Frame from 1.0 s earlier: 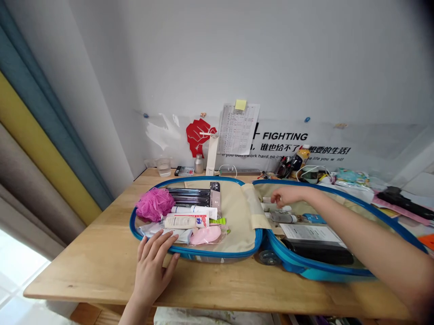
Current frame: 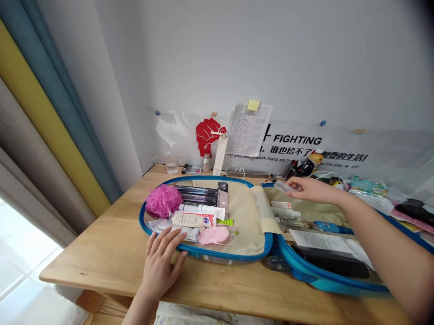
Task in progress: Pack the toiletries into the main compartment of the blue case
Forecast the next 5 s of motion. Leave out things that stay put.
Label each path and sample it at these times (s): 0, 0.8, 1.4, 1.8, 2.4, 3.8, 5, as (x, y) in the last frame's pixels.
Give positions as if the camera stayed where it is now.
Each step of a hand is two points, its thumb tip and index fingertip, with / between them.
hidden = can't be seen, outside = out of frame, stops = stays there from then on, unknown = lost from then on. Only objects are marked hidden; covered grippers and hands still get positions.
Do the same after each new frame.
small clear bottle: (283, 187) (190, 200) stops
small white and orange box: (281, 205) (281, 205) (281, 205) (281, 205) (281, 205) (208, 202) (214, 203)
right hand: (286, 194)/(284, 193) (191, 205)/(190, 200) (269, 190)/(265, 190) (294, 211)/(288, 206) (282, 208)/(284, 204) (213, 202)/(205, 199) (280, 195)/(279, 195)

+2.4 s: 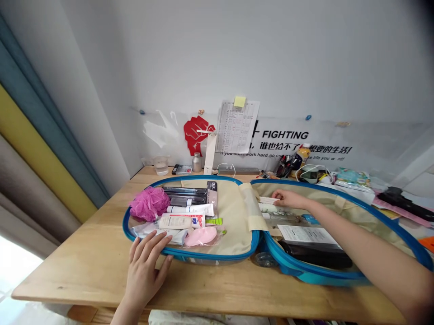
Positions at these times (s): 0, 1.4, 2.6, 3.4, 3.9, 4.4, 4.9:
small white and orange box: (269, 200) (197, 202) (203, 203) stops
white spray bottle: (273, 209) (273, 209) (271, 208) (186, 203) (179, 208) stops
right hand: (272, 203)/(274, 199) (204, 202)/(195, 199) (270, 191)/(270, 191) (193, 210)/(189, 197) (189, 205)/(187, 196) (279, 204)/(278, 204) (279, 213)/(279, 211)

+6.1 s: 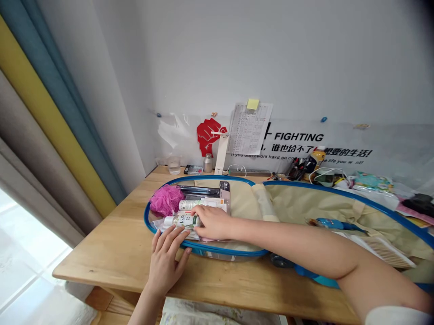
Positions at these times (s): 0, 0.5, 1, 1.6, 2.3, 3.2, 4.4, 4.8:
clear Lux bottle with white cap: (184, 221) (192, 218) (192, 218) (199, 215) (197, 211) (195, 208) stops
long black case: (332, 259) (332, 259) (332, 259) (326, 256) (333, 252) (191, 221) stops
long white box: (323, 238) (323, 238) (323, 238) (323, 238) (323, 238) (323, 238) hidden (273, 179)
left hand: (185, 246)/(188, 231) (184, 246)/(188, 232) (186, 233)/(188, 219) (189, 218)/(190, 218) (189, 213)/(194, 200) (190, 198)/(194, 199) (185, 233)/(194, 216) (185, 232)/(195, 217)
right hand: (194, 228)/(190, 215) (268, 204)/(262, 201) (336, 248)/(320, 237) (355, 268)/(330, 250) (360, 262)/(342, 247) (203, 231)/(197, 217) unknown

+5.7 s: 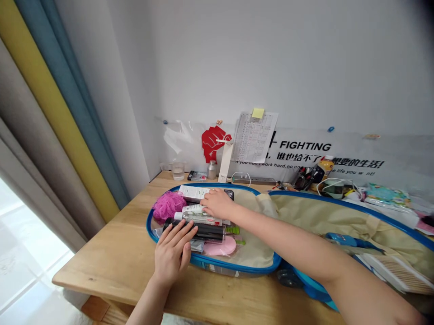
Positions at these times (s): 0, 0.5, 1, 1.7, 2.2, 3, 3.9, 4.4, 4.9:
small blue bottle: (342, 239) (342, 239) (342, 239) (341, 240) (338, 233) (192, 205) stops
small nail clipper: hidden hidden (323, 239) (323, 239) (323, 239) (323, 239) (323, 239) (309, 233) (311, 231)
right hand: (203, 209)/(203, 205) (204, 211)/(211, 204) (202, 206)/(211, 201) (348, 236)/(347, 235) (330, 210)/(337, 218) (193, 210)/(189, 199) (270, 197)/(262, 193) (311, 221)/(313, 220) (306, 234)/(306, 232)

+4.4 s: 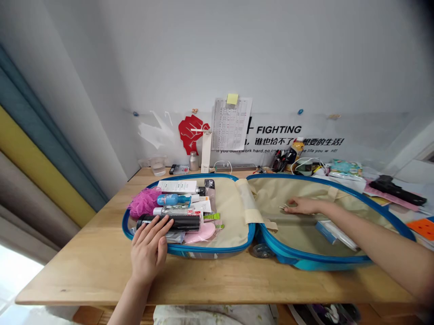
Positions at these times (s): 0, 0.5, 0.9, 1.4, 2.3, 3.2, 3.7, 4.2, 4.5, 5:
small nail clipper: (283, 209) (285, 207) (281, 197) (215, 185) (210, 184) stops
right hand: (285, 198)/(287, 196) (281, 210)/(282, 208) (283, 198)/(281, 198) (212, 183)/(214, 181) (204, 181)/(206, 180) (204, 181)/(206, 180) (204, 180)/(206, 179) (203, 181)/(205, 180) (204, 178)/(206, 177) (204, 176)/(206, 174)

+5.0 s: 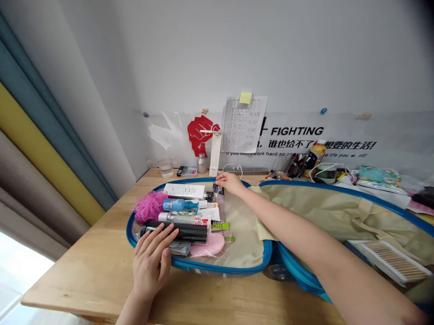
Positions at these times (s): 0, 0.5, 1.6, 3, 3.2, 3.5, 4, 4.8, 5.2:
pack of cotton swabs: (392, 261) (392, 261) (392, 261) (377, 252) (354, 237) (302, 204) (227, 228) stops
blue and white box: (358, 254) (358, 254) (358, 254) (358, 254) (358, 254) (358, 254) (358, 254) (358, 254) (373, 263)
right hand: (213, 180)/(214, 178) (211, 185)/(213, 182) (209, 188)/(212, 185) (383, 269)/(354, 235) unknown

